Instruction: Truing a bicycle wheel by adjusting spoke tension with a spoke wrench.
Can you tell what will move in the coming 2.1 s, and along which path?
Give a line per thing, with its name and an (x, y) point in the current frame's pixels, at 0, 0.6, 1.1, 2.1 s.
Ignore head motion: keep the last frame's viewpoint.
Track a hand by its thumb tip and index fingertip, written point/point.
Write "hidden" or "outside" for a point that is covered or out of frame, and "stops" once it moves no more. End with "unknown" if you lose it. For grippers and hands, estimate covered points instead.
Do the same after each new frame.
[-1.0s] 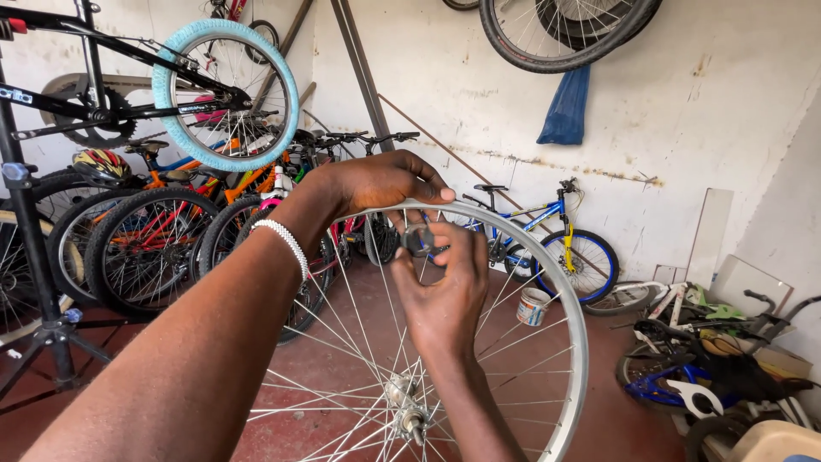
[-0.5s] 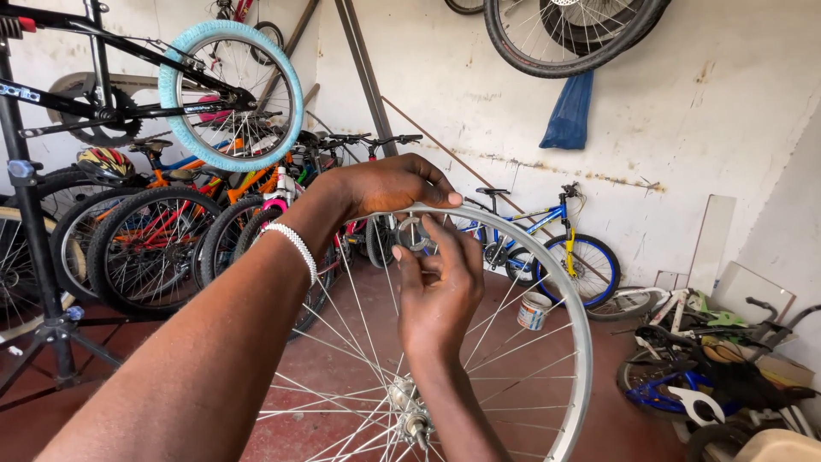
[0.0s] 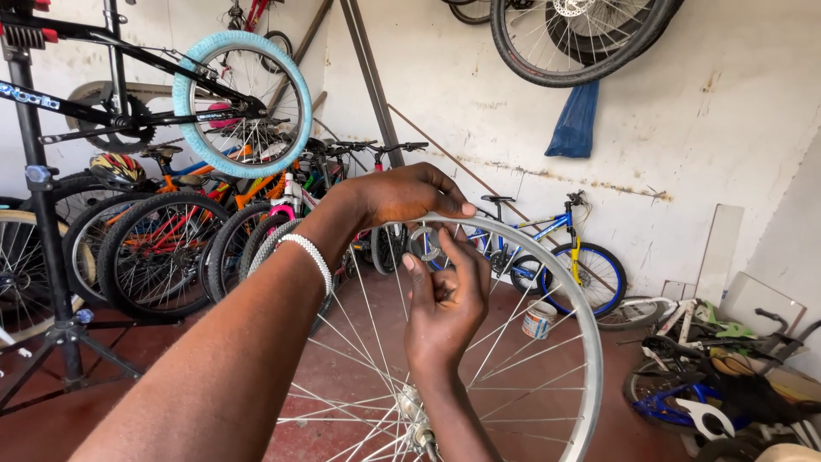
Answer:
round metal spoke wrench: (426, 243) (429, 242) (423, 242) (449, 238)
left hand: (468, 209)/(472, 216) (467, 207)/(439, 219) (471, 208)/(440, 230) (481, 192)/(421, 203)
right hand: (414, 259)/(445, 235) (439, 250)/(466, 238) (423, 247)/(432, 241) (465, 237)/(437, 266)

